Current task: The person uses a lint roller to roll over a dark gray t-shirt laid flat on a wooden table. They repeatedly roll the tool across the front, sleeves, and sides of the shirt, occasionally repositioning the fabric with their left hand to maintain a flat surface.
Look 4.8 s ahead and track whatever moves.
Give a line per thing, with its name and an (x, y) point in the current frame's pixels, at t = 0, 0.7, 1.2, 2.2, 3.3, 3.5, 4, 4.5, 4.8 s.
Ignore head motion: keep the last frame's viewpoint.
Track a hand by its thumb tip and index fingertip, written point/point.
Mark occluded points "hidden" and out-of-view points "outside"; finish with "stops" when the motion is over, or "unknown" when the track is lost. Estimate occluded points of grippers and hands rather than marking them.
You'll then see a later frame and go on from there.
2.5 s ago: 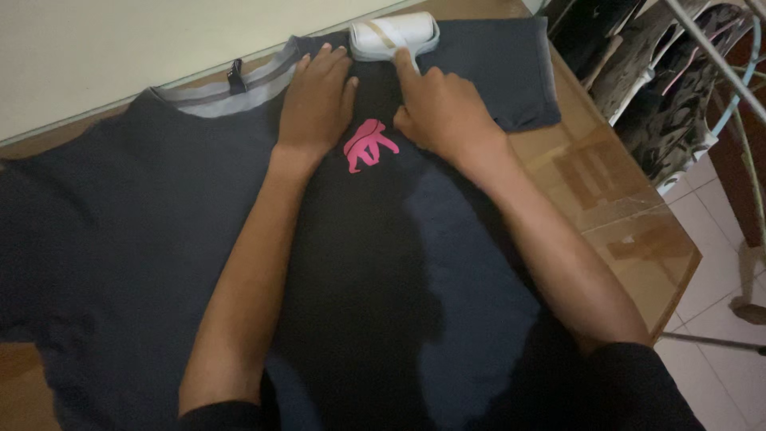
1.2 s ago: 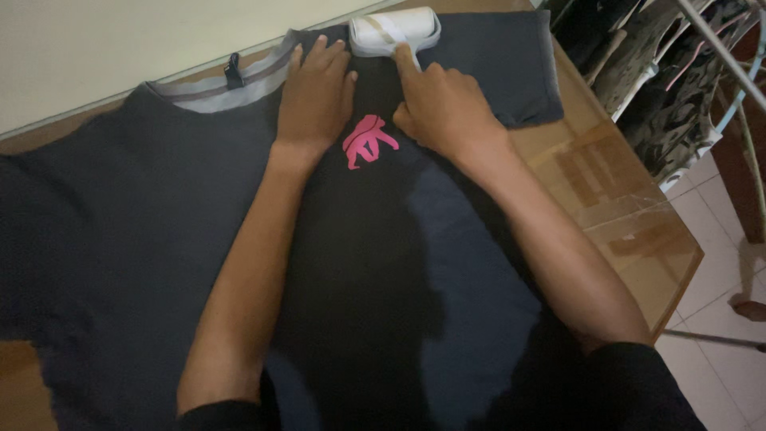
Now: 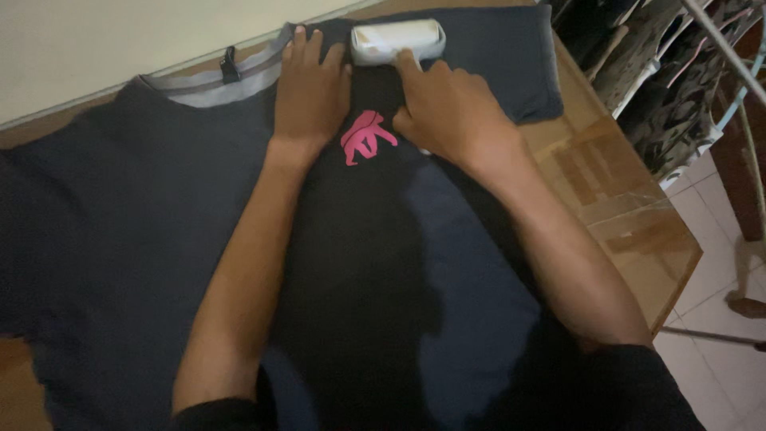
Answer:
white lint roller with gray handle: (402, 60) (401, 50) (405, 59) (417, 102) (496, 85) (506, 81) (515, 126) (511, 226) (533, 216)
left hand: (347, 70)/(337, 48) (331, 80)/(336, 44) (333, 76)/(338, 43) (332, 74)/(340, 50) (345, 65)/(338, 46) (345, 68)/(345, 53) (447, 129)/(444, 111) (450, 126)/(446, 97) (433, 176)/(432, 147)
right hand: (408, 106)/(410, 61) (407, 106)/(411, 47) (407, 113)/(414, 67) (421, 143)/(425, 109) (515, 139)/(517, 99) (523, 126)/(519, 89) (543, 184)/(539, 138) (552, 273)/(532, 227) (572, 277)/(554, 225)

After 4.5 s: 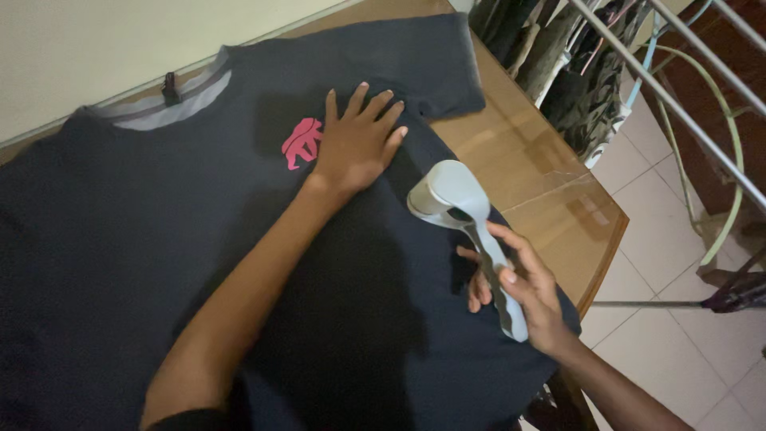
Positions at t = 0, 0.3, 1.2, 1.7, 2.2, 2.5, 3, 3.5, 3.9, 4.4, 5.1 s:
white lint roller with gray handle: (469, 225) (489, 213) (339, 148) (345, 157) stops
dark gray t-shirt with pink logo: (243, 302) (243, 302) (243, 302) (243, 302) (243, 302) (293, 349) (292, 372) (304, 368) (309, 389) (317, 355) (314, 285)
left hand: (402, 132)/(397, 105) (388, 182)/(385, 154) outside outside outside outside outside outside outside outside (97, 397)/(56, 408)
right hand: (504, 267)/(484, 225) (522, 269)/(504, 221) (338, 211)/(335, 159) (438, 227)/(459, 181) (529, 283)/(544, 267) (554, 313)/(565, 293) (579, 304)/(591, 305) (587, 309)/(611, 312) (537, 370)/(554, 321) (459, 396)/(433, 352) (458, 179)/(476, 164)

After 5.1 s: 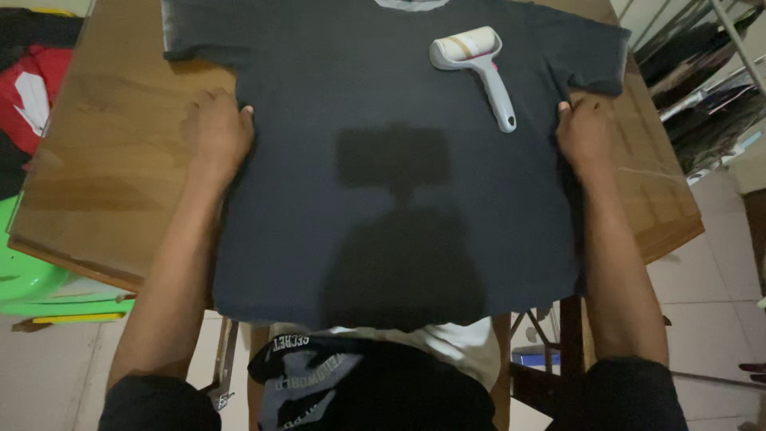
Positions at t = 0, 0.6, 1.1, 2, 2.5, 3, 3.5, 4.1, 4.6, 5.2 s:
white lint roller with gray handle: (479, 66) (479, 66) (480, 38) outside outside outside outside outside outside (541, 1)
dark gray t-shirt with pink logo: (402, 145) (404, 138) (391, 111) stops
left hand: (247, 109)/(221, 101) (235, 101)/(226, 88) (374, 56)/(367, 30) outside outside outside outside outside stops
right hand: (564, 105)/(583, 103) (583, 96)/(593, 89) (480, 61)/(500, 22) outside outside outside outside outside outside outside

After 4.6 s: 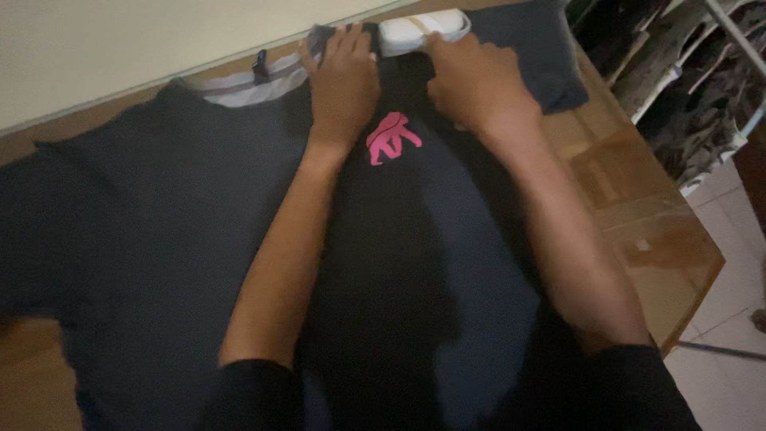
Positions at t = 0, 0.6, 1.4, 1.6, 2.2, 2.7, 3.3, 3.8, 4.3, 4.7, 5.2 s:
white lint roller with gray handle: (429, 47) (424, 75) (423, 75) (425, 57) (422, 69) (423, 53) (424, 64) (424, 53) (423, 64) stops
left hand: (371, 59)/(366, 37) (371, 61)/(364, 38) (370, 63)/(365, 41) (370, 64)/(365, 41) (368, 63)/(363, 40) (364, 78)/(364, 36) stops
right hand: (436, 81)/(440, 58) (433, 99)/(449, 90) (426, 92)/(441, 94) (416, 83)/(437, 76) (420, 90)/(438, 87) (409, 74)/(426, 72) (413, 82)/(434, 84) (411, 75)/(432, 74) (415, 80)/(433, 88) (415, 79)/(433, 84) (411, 79)/(429, 79)

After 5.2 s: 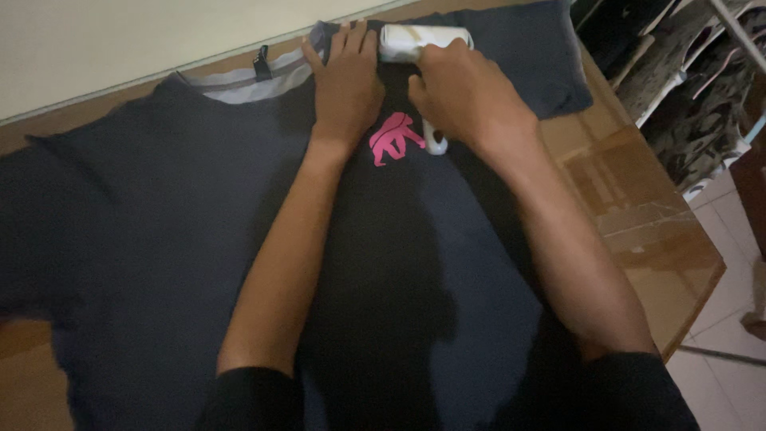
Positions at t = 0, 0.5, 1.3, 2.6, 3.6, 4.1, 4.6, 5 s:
white lint roller with gray handle: (427, 59) (429, 49) (432, 61) (406, 61) (407, 79) (406, 71) (404, 59) (404, 59)
left hand: (369, 76)/(370, 35) (369, 76)/(371, 33) (369, 78)/(372, 35) (343, 53)/(337, 36) (343, 54)/(335, 37) (341, 55)/(337, 34) stops
right hand: (418, 79)/(436, 79) (411, 82)/(436, 66) (416, 86)/(440, 79) (399, 84)/(412, 74) (396, 101)/(415, 96) (400, 93)/(414, 86) (394, 89)/(413, 71) (397, 86)/(411, 67)

